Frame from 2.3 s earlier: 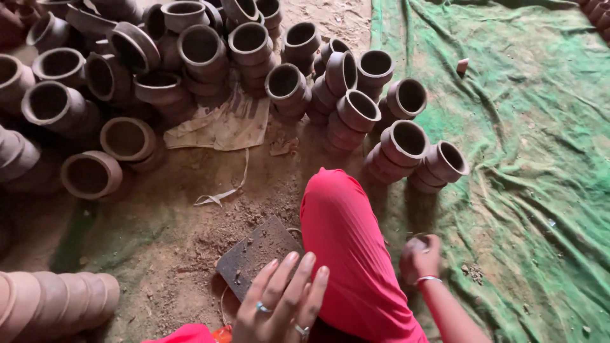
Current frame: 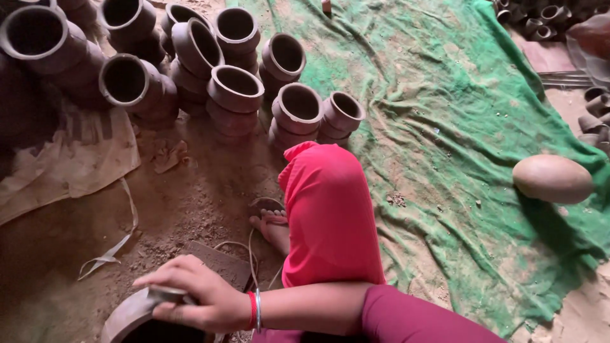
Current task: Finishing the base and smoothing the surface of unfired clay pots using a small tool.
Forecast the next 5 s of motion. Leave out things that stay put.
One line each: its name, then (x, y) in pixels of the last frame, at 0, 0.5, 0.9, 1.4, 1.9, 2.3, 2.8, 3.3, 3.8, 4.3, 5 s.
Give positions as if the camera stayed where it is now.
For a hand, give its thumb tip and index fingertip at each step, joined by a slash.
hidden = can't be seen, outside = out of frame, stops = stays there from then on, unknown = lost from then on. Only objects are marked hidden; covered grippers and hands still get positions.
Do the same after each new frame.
unfired clay pot: (152, 326) (156, 339) outside (153, 337) outside (159, 342) outside (169, 318) outside (171, 317) outside
metal ring scraping tool: (170, 296) (156, 313) (173, 328) (186, 301) outside (190, 283) outside (210, 261) (187, 337) (196, 267) (178, 309)
right hand: (163, 310)/(150, 284) (162, 339)/(143, 309) outside/(153, 316) (173, 316)/(160, 288) outside (190, 301)/(168, 271) outside (212, 287)/(185, 255) (202, 319)/(152, 328) (195, 287)/(179, 250) (191, 322)/(155, 309)

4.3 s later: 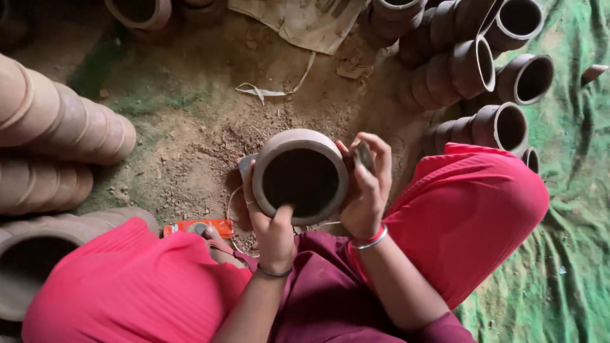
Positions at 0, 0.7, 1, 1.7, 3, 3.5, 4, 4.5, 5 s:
unfired clay pot: (299, 177) (312, 212) (317, 213) (294, 194) (297, 185) (303, 194) (286, 198) (274, 192) (323, 194)
metal ring scraping tool: (365, 158) (333, 174) (329, 180) (318, 196) hidden (316, 219) (318, 228) (312, 215) (364, 161)
left hand: (291, 202)/(255, 161) (280, 211)/(289, 163) (288, 201)/(280, 161) (283, 189)/(291, 210) (262, 194)/(259, 199) (281, 192)/(283, 224) (237, 184)/(263, 184) (232, 185)/(253, 199) (312, 204)/(295, 226)
right hand: (355, 170)/(362, 136) (336, 190)/(318, 160) (343, 150)/(319, 129) (309, 204)/(312, 159) (342, 170)/(343, 145) (303, 217)/(303, 197) (300, 225)/(306, 199) (296, 223)/(304, 189) (365, 168)/(353, 142)

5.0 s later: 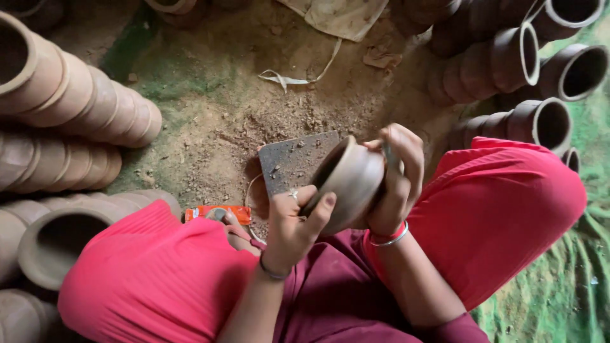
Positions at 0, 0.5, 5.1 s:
unfired clay pot: (345, 186) (327, 182) (334, 160)
metal ring scraping tool: (392, 155) (346, 192) (368, 180)
left hand: (332, 195)/(313, 215) (310, 182)/(307, 210) unknown
right hand: (392, 163)/(382, 135) (330, 196)/(343, 157) (358, 189)/(367, 158)

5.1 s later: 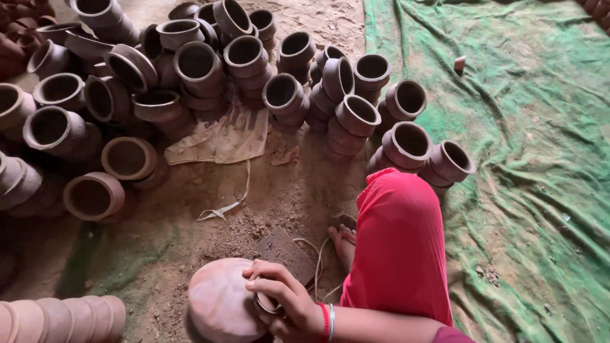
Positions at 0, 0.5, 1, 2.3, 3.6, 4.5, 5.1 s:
unfired clay pot: (229, 300) (247, 312) (246, 280) (242, 287) (257, 300) (252, 296) (265, 290)
metal ring scraping tool: (268, 299) (265, 297) (261, 295) (251, 320) (289, 272) (285, 230) (263, 243)
right hand: (268, 309)/(251, 285) (263, 264)/(249, 251) (265, 314)/(260, 265) outside/(243, 289) (291, 280)/(269, 259) (304, 222)/(275, 219) (271, 246)/(256, 226)

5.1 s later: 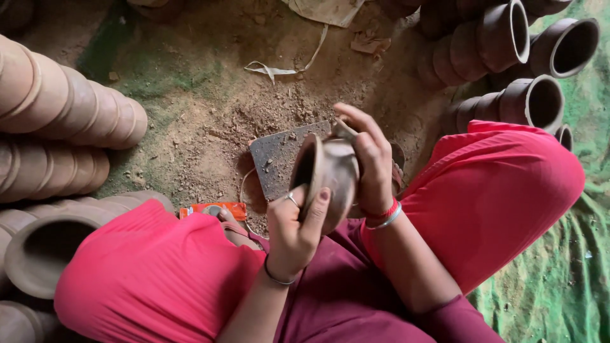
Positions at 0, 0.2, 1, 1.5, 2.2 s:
unfired clay pot: (326, 184) (307, 175) (315, 182) (302, 177) (202, 186)
metal ring scraping tool: (346, 132) (326, 176) (344, 163) (355, 155) (268, 195)
left hand: (321, 189)/(318, 210) (285, 186)/(293, 181) (310, 196)/(299, 223) (285, 174)/(302, 185) (234, 199)/(227, 189)
right hand: (358, 140)/(344, 109) (314, 181)/(315, 144) (345, 136)/(322, 118) (367, 169)/(365, 126) (283, 205)/(272, 168)

